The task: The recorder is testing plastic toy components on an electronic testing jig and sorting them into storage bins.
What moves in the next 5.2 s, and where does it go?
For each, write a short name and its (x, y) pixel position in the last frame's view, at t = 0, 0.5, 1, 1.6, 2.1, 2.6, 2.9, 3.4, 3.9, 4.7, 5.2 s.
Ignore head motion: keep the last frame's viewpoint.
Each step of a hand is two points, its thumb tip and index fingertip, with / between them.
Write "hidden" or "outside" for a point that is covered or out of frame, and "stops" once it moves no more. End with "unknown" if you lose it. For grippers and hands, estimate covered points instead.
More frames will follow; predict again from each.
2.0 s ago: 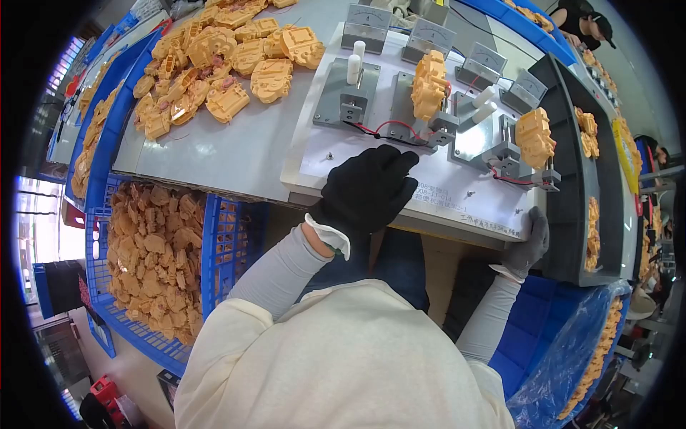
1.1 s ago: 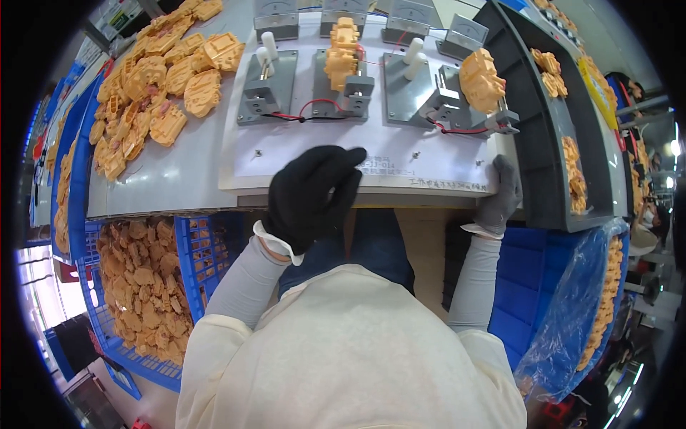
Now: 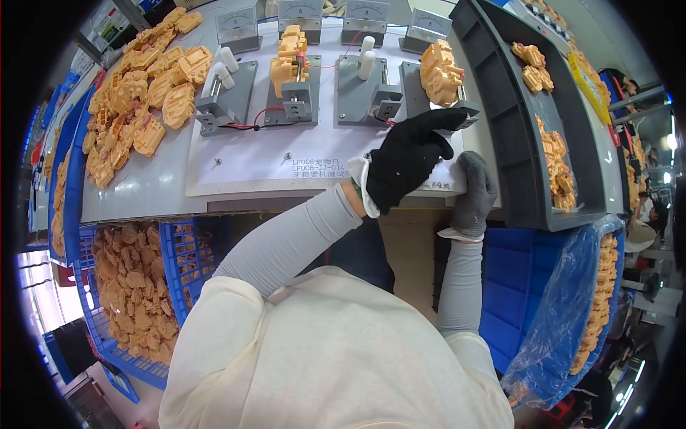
orange plastic toy gearbox: (441, 73) (441, 73) (575, 86) hidden hidden hidden hidden hidden hidden hidden hidden
orange plastic toy gearbox: (195, 63) (195, 63) (195, 63) (195, 63) (206, 62) (288, 91) (356, 91) outside (452, 29) (438, 51) (439, 73)
left hand: (439, 155)/(458, 109) (444, 168)/(472, 122) (463, 167)/(478, 116) (198, 101)/(185, 72) (192, 50)/(184, 51) (233, 85)/(238, 40) (308, 79)/(328, 41) outside (466, 42)/(455, 15) (451, 85)/(450, 74) (385, 99)/(388, 52)
right hand: (472, 163)/(463, 155) (493, 80)/(501, 65) (575, 94)/(578, 74) (583, 131)/(593, 123) (520, 167)/(524, 127) (249, 168)/(311, 39) (369, 95)/(389, 21) (571, 109)/(589, 104) (447, 127)/(458, 126) (447, 128)/(458, 127) (440, 160)/(447, 137)

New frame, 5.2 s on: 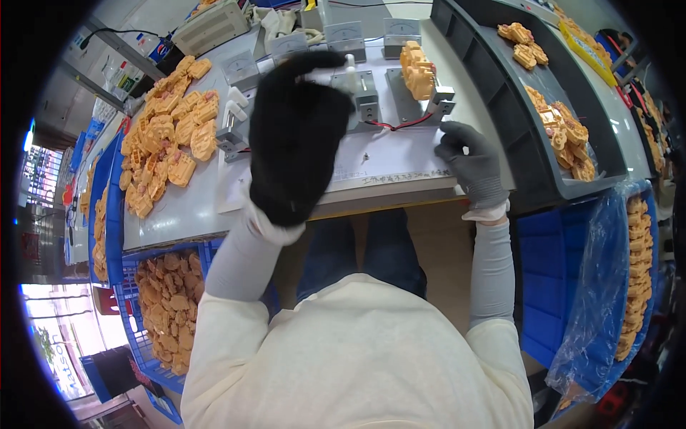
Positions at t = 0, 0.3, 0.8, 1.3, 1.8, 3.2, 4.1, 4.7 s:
left hand: (339, 99)/(339, 64) (363, 256)/(377, 247) (302, 198)/(292, 176) (320, 180)/(309, 150) (315, 175)/(305, 150) (308, 180)/(296, 156) (305, 165)/(287, 138) (329, 162)/(313, 132)
right hand: (439, 151)/(441, 129) (446, 148)/(450, 125) (491, 147)/(483, 137) (488, 154)/(483, 143) (480, 155)/(480, 145) (477, 157)/(474, 146) (475, 156)/(476, 144) (288, 115)/(283, 89)

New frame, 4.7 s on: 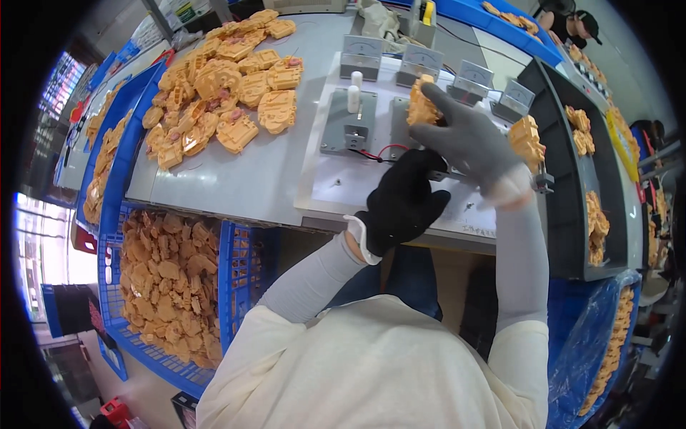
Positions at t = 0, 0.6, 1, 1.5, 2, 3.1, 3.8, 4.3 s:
orange plastic toy gearbox: (236, 131) (236, 131) (243, 132) (235, 164) (181, 124) (430, 76) (422, 107) (422, 107)
left hand: (440, 199)/(438, 165) (288, 134)/(279, 116) (246, 128)/(231, 107) (236, 153)/(233, 152) (170, 143)/(198, 116) (446, 100)/(442, 74) (416, 206)/(410, 182) (430, 229)/(417, 210)
right hand: (423, 137)/(418, 104) (611, 190)/(619, 183) (607, 221)/(619, 212) (459, 212)/(457, 186) (421, 164)/(434, 145) (413, 186)/(420, 157) (462, 195)/(462, 173) (453, 201)/(455, 184)

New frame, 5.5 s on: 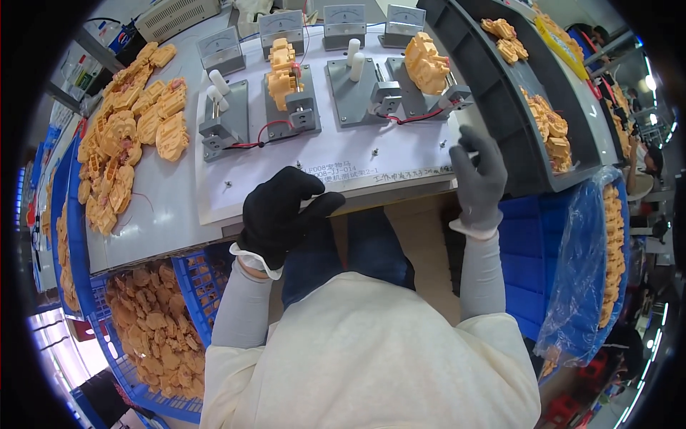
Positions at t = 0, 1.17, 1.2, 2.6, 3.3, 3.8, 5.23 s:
left hand: (334, 201)/(315, 195) (313, 198)/(303, 197) (313, 198)/(302, 197) (333, 195)/(315, 194) (334, 196)/(316, 192) (432, 199)/(428, 148) (431, 191)/(440, 161)
right hand: (444, 158)/(448, 139) (556, 125)/(562, 114) (551, 124)/(558, 109) (542, 100)/(548, 86) (479, 129)/(482, 113) (440, 142)/(443, 130) (554, 114)/(554, 103)

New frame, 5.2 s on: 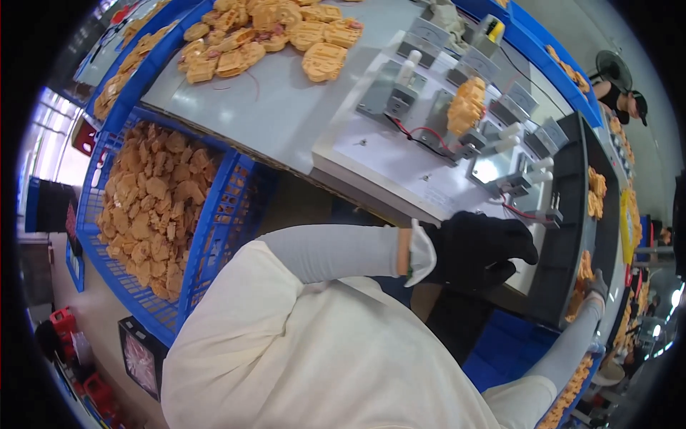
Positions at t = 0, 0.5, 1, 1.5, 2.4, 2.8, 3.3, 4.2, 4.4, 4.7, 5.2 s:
orange plastic toy gearbox: (324, 61) (334, 53) (310, 64) (265, 53) (582, 168) (573, 166) (551, 183) stops
orange plastic toy gearbox: (342, 32) (342, 32) (342, 32) (342, 32) (342, 32) (342, 32) (342, 32) (349, 25) (356, 37) (337, 63) (318, 74)
left hand: (507, 270)/(529, 256) (346, 62)/(314, 46) (321, 81)/(300, 44) (244, 47)/(278, 43) (589, 173)/(589, 139) (568, 194)/(571, 172) (599, 202)/(623, 178) (359, 57)/(366, 29) (357, 63)/(365, 44) (330, 90)/(339, 73) (319, 115)/(319, 86)
right hand: (591, 281)/(597, 273) (475, 239)/(483, 214) (424, 187)/(435, 169) (459, 219)/(478, 195) (537, 221)/(544, 227) (536, 222)/(543, 228) (538, 234)/(549, 228) (479, 240)/(483, 237) (478, 236)/(483, 235) (482, 242)/(487, 239) (546, 222)/(588, 239)

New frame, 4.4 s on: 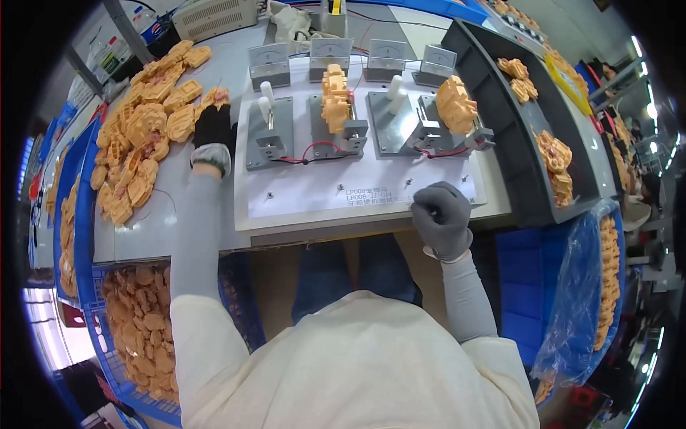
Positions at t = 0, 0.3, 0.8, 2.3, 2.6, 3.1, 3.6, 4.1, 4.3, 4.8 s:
orange plastic toy gearbox: (214, 103) (213, 139) (203, 163) (206, 172) (207, 172) (215, 178) (206, 178) (216, 146) (223, 139) (210, 155)
left hand: (231, 123)/(226, 103) (223, 165)/(221, 146) (228, 193)/(210, 172) (227, 194)/(206, 175) (227, 192)/(206, 173) (228, 193)/(203, 172) (197, 200)/(171, 196) (223, 149)/(189, 153) (232, 140)/(205, 141) (218, 153)/(195, 141)
right hand: (420, 202)/(423, 199) (427, 204)/(428, 200) (475, 145)/(525, 130) (482, 177)/(525, 163) (484, 179)/(526, 166) (499, 185)/(530, 173) (485, 190)/(514, 169) (423, 211)/(438, 183) (386, 205)/(386, 183) (347, 190)/(357, 170)

